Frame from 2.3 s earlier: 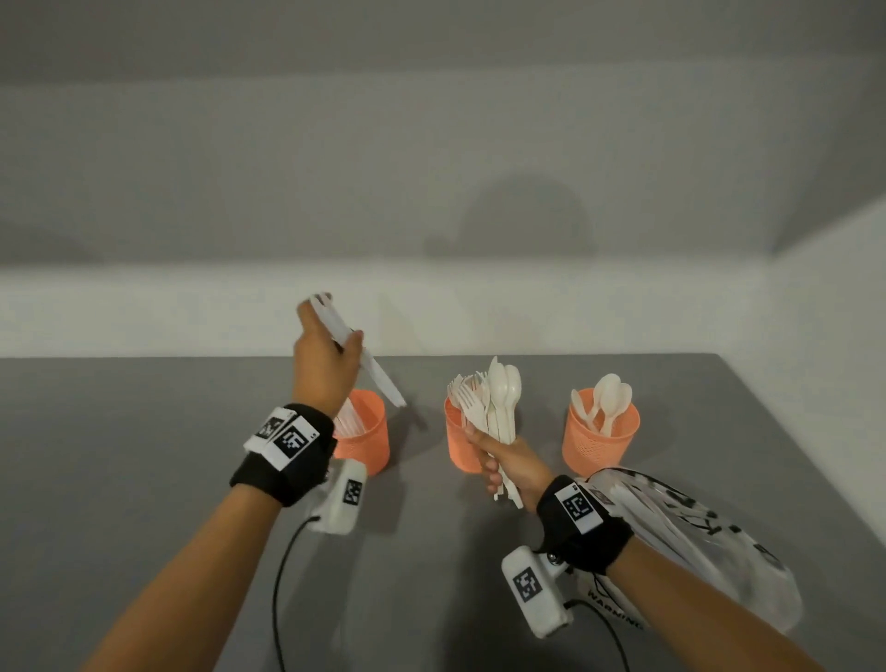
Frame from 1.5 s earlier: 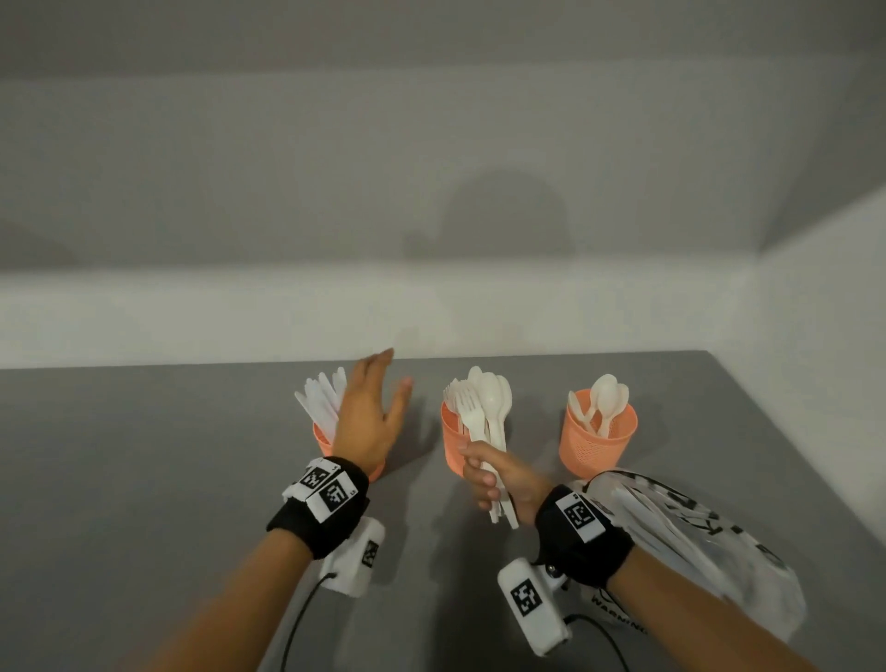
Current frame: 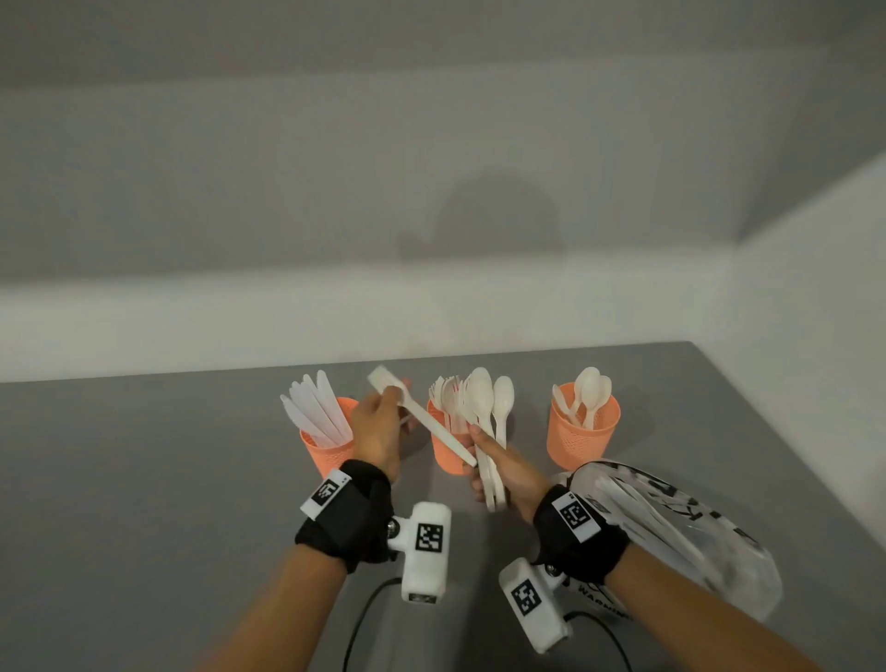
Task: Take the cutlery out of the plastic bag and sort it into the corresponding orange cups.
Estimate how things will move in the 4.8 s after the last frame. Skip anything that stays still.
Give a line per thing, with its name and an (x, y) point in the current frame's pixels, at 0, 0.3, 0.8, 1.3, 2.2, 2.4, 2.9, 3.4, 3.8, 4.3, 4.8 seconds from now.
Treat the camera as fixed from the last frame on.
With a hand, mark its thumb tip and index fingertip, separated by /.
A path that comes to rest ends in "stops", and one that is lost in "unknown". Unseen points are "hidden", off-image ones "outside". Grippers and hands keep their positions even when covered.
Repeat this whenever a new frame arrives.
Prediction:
bunch of white plastic cutlery: (486, 434) (482, 433) (476, 435) (470, 416) (540, 382) (598, 364) (603, 367) (630, 329) (594, 382) (574, 397) (587, 401)
bunch of white plastic forks: (419, 414) (393, 450) (419, 456) (417, 452) (438, 421) (417, 375) (461, 382) (460, 387) (462, 395) (458, 402) (453, 408)
left hand: (397, 391)/(411, 385) (397, 403)/(407, 410) (453, 419)/(457, 435) (439, 386)/(444, 411) (454, 365)/(454, 398) (417, 320)/(426, 358) (464, 345)/(470, 373) (466, 354)/(470, 380) (474, 369)/(470, 389) (485, 398)/(474, 397) (571, 440)/(575, 432)
right hand: (471, 422)/(454, 443) (469, 418)/(443, 434) (461, 429)/(441, 447) (462, 438)/(458, 434) (516, 382)/(525, 400) (573, 346)/(579, 376) (585, 340)/(588, 375) (613, 300)/(615, 331) (571, 371)/(581, 388) (571, 376)/(574, 367) (601, 417)/(607, 430)

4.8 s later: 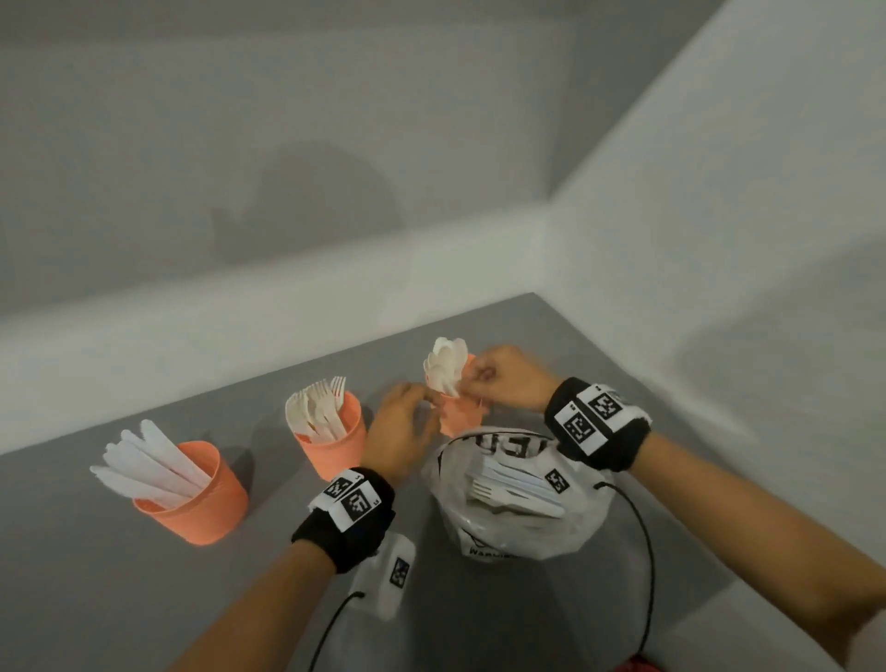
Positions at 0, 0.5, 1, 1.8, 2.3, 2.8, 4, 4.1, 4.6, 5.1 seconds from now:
clear plastic bag with black print: (518, 495) (520, 502) (523, 503) (525, 508) (530, 508) (536, 508) (555, 467) stops
bunch of white plastic cutlery: hidden hidden (492, 479) (499, 473) (510, 470) (523, 437) (323, 418) (328, 417) (354, 424) (345, 445)
white plastic knife: hidden hidden hidden hidden hidden hidden hidden hidden (324, 404) (275, 421)
left hand: (437, 414)/(440, 405) (457, 479)/(461, 443) (463, 478)/(466, 440) (467, 471)/(467, 434) (472, 480)/(469, 436) (477, 473)/(481, 438) (328, 446)/(340, 457) (323, 454)/(331, 463) (294, 427)/(300, 429) (253, 405)/(255, 407)
right hand: (458, 385)/(466, 395) (503, 503)/(506, 467) (509, 515)/(507, 478) (508, 498)/(513, 477) (521, 485)/(509, 458) (515, 477)/(520, 463) (278, 445)/(293, 427) (283, 441)/(297, 421) (318, 432)/(315, 428) (313, 456)/(312, 464)

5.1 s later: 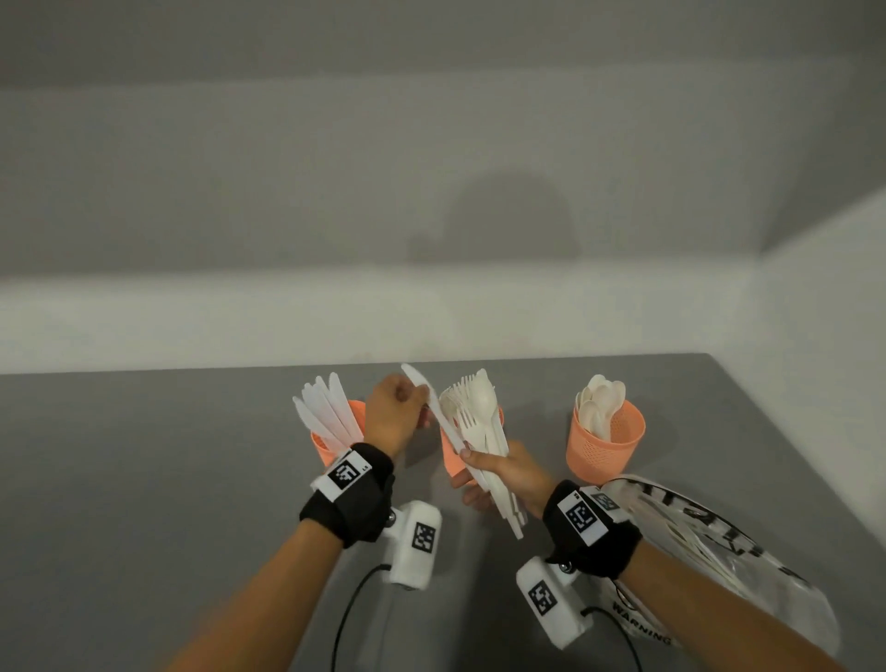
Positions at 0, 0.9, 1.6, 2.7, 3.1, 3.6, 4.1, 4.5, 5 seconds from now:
bunch of white plastic cutlery: (487, 450) (482, 403) (486, 440) (486, 434) (489, 436) (489, 438) (496, 435) (492, 430) (514, 435)
white plastic knives: hidden hidden (470, 419) (455, 436) (379, 392) (343, 398) hidden hidden hidden
left hand: (421, 388)/(422, 390) (458, 392)/(436, 383) (505, 400)/(507, 414) (443, 408)/(438, 405) (366, 373)/(362, 369) (342, 390)/(320, 325) (349, 410)/(345, 386) (481, 405)/(477, 415) (453, 395)/(464, 395)
right hand: (458, 450)/(454, 457) (475, 429)/(481, 415) (459, 439)/(457, 449) (460, 428)/(453, 424) (461, 431)/(465, 444) (462, 422)/(462, 440) (465, 428)/(462, 435) (467, 422)/(464, 438) (494, 418)/(479, 439)

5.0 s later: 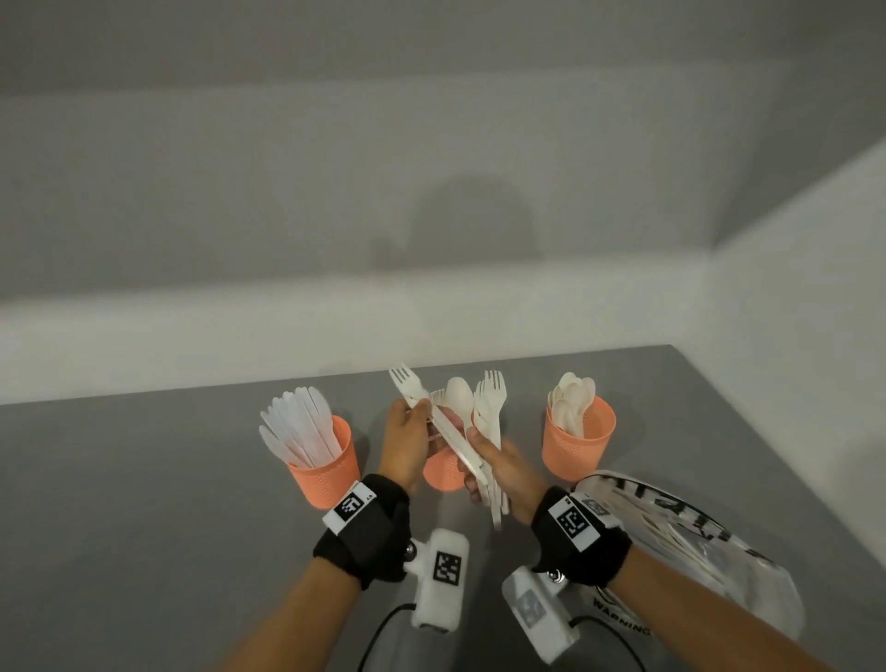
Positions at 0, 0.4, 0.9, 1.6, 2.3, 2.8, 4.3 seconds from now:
bunch of white plastic cutlery: (487, 441) (485, 414) (470, 421) (474, 417) (490, 439) (479, 409) (571, 407)
bunch of white plastic forks: (438, 420) (424, 451) (436, 443) (442, 444) (460, 400) (461, 433) (439, 403)
left hand: (424, 404)/(436, 403) (455, 401)/(456, 423) (473, 430)/(474, 432) (444, 415)/(460, 421) (475, 407)/(473, 404) (487, 401)/(483, 414) (478, 392)/(482, 366)
right hand: (467, 425)/(453, 448) (470, 426)/(470, 416) (458, 442)/(457, 417) (477, 428)/(461, 422) (479, 434)/(473, 444) (486, 411)/(481, 434) (601, 405)/(574, 385)

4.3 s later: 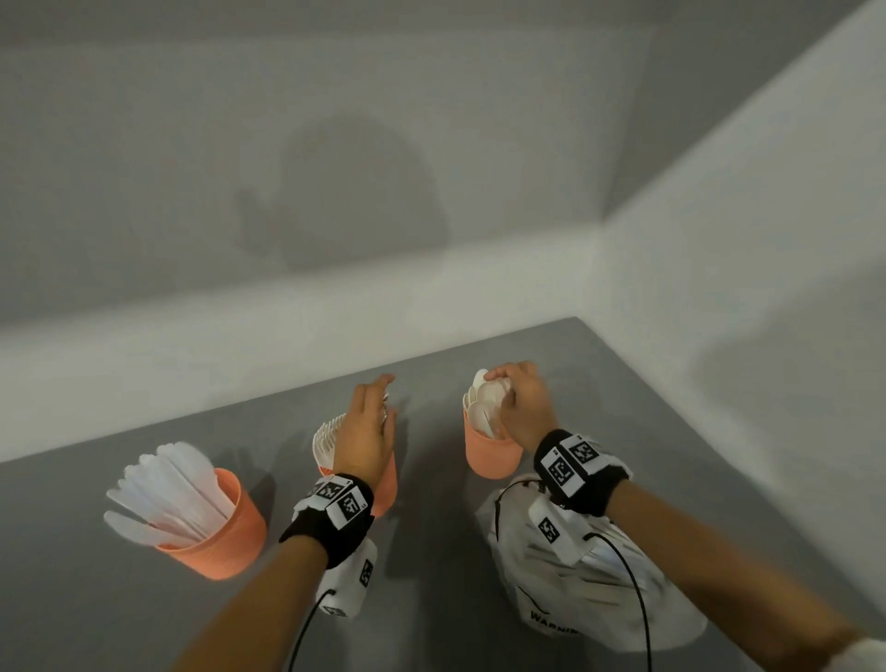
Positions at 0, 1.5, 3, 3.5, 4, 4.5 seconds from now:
clear plastic bag with black print: (584, 568) (584, 568) (624, 635) (623, 645) outside outside
bunch of white plastic forks: (336, 443) (337, 475) stops
bunch of white plastic cutlery: hidden hidden (564, 510) (606, 490) (486, 413) (402, 415)
left hand: (389, 406)/(390, 377) (414, 430)/(385, 384) (533, 521)/(540, 473) (538, 514)/(551, 491) (418, 457)/(451, 479) (380, 472)/(404, 480)
right hand: (518, 397)/(489, 380) (475, 414)/(486, 376) (576, 561)/(570, 499) (586, 504)/(582, 481) (458, 399)/(469, 411) (377, 406)/(392, 378)

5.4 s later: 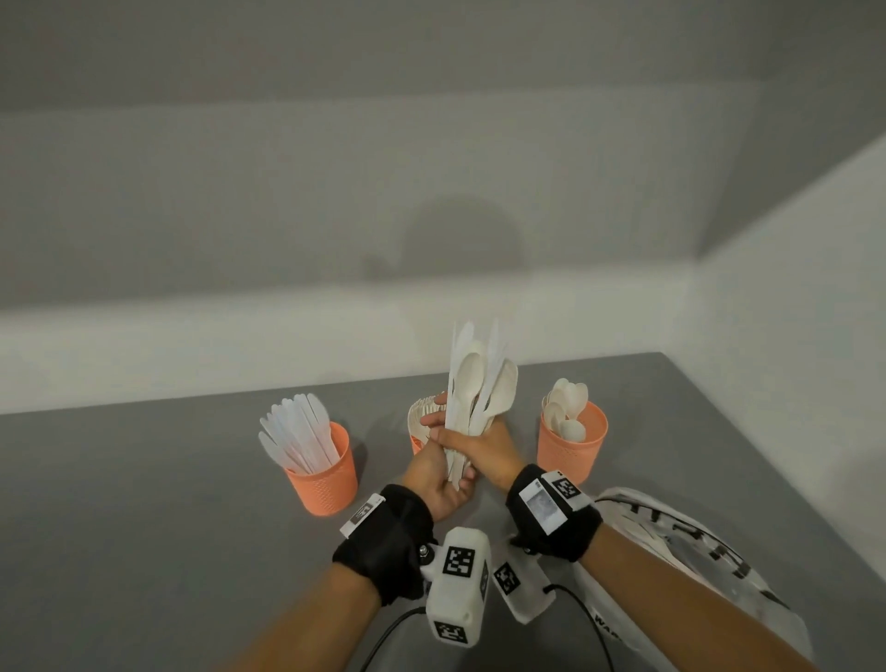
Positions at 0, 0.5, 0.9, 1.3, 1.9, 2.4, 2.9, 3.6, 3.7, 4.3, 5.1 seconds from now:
bunch of white plastic cutlery: (472, 402) (498, 404) (472, 429) (481, 430) (476, 434) (479, 430) (463, 421) (463, 427) (458, 432) (466, 437) (455, 421)
white plastic knives: hidden hidden (444, 419) (433, 424) (422, 435) (315, 389) (311, 417) (300, 420) stops
white plastic knife: hidden hidden (479, 404) (486, 404) (475, 405) (479, 407) (461, 395) (457, 399) (449, 405) (441, 408) (412, 382)
left hand: (450, 422)/(476, 423) (464, 436)/(474, 459) (443, 395)/(444, 393) (429, 401)/(431, 396) (426, 397)/(434, 415) (307, 356)/(312, 373) (327, 410)/(319, 397) (401, 363)/(401, 369) (427, 362)/(428, 374) (430, 376)/(437, 387) (437, 371)/(435, 382)
right hand: (435, 432)/(437, 404) (457, 415)/(451, 401) (443, 461)/(426, 448) (447, 447)/(428, 441) (435, 450)/(421, 444) (444, 440)/(438, 438) (436, 433)/(424, 432) (436, 450)/(416, 437) (427, 453)/(412, 439) (437, 428)/(421, 432) (442, 447)/(437, 425)

